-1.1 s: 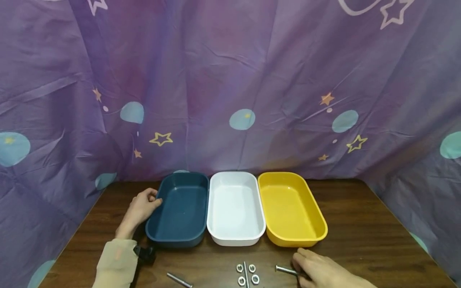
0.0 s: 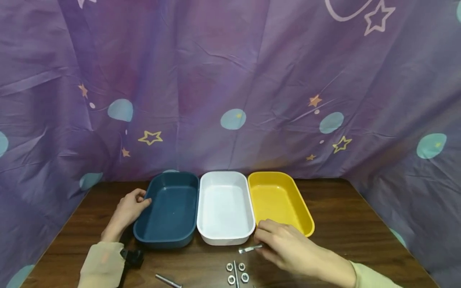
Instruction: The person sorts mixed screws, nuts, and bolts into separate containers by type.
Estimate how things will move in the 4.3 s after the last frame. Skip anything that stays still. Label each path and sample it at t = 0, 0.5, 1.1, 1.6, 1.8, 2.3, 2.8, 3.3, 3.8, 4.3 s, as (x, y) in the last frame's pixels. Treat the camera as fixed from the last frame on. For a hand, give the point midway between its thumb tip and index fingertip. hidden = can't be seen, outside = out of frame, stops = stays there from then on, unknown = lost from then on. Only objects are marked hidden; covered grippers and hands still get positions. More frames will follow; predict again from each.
silver hex bolt: (251, 248) (214, 224) (187, 208) (178, 196) (171, 189) (167, 186) (168, 192) (193, 209) stops
right hand: (263, 245) (228, 222) (203, 206) (194, 192) (190, 187) (183, 183) (180, 187) (175, 183) (185, 188) (209, 201)

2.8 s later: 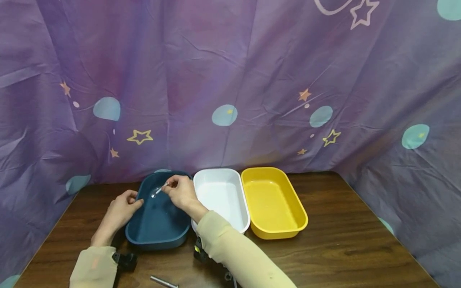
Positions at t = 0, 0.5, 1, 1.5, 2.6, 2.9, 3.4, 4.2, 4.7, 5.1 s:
silver hex bolt: (159, 190) (186, 207) stops
silver hex bolt: (235, 282) (235, 282) (235, 282) (235, 282) (235, 282) (235, 282) (235, 274) (236, 274) (232, 273) (221, 263)
right hand: (172, 186) (168, 182) (178, 187) (202, 199) (240, 262) (239, 267) (239, 270) (241, 272) (236, 269) (225, 259)

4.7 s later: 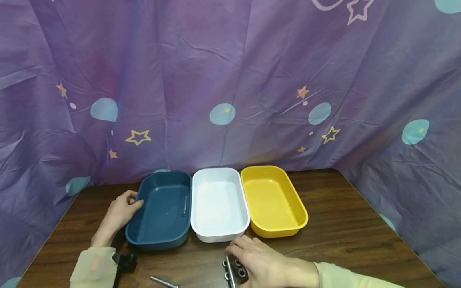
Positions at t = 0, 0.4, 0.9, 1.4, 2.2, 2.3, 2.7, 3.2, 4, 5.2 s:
silver hex bolt: (230, 272) (219, 262) (204, 244) (181, 224) (164, 196) (163, 195) (159, 196) (160, 199) (167, 209) (167, 209)
right hand: (235, 268) (224, 258) (210, 241) (188, 221) (171, 194) (170, 193) (168, 193) (170, 197) (165, 205) (184, 285)

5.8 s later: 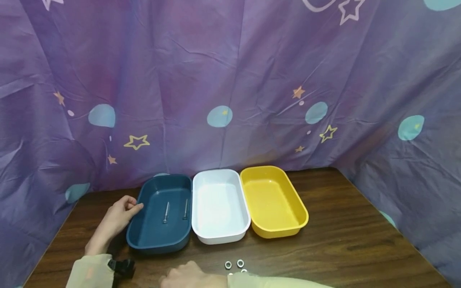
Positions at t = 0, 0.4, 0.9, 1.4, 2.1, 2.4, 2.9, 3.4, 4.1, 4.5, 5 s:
silver hex bolt: (161, 281) (160, 277) (159, 271) (162, 239) (166, 210) (162, 206) (157, 201) (173, 197) stops

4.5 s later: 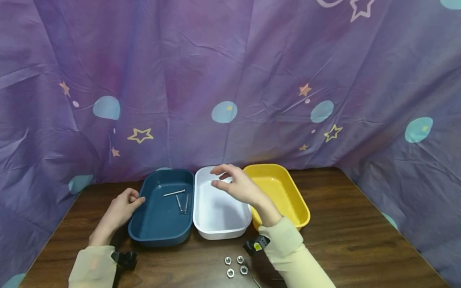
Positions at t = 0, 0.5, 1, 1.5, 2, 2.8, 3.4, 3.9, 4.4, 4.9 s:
left hand: (151, 197) (151, 196) (151, 196) (151, 196) (151, 195) (157, 188) (190, 206) (222, 229) (236, 255) (235, 259)
right hand: (219, 178) (268, 172) (290, 173) (299, 181) (298, 183) stops

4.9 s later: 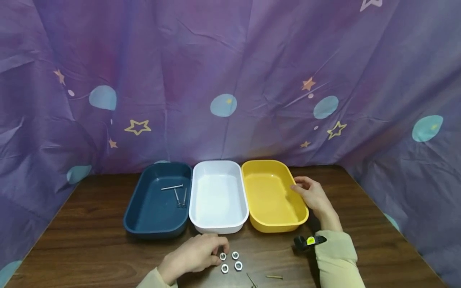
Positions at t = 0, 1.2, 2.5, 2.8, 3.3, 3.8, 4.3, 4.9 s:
silver hex nut: (223, 256) (218, 261) (209, 235) (213, 222) (216, 198) (224, 178) (224, 176) (219, 183)
left hand: (231, 255) (226, 261) (217, 234) (221, 221) (224, 199) (232, 179) (231, 176) (235, 173)

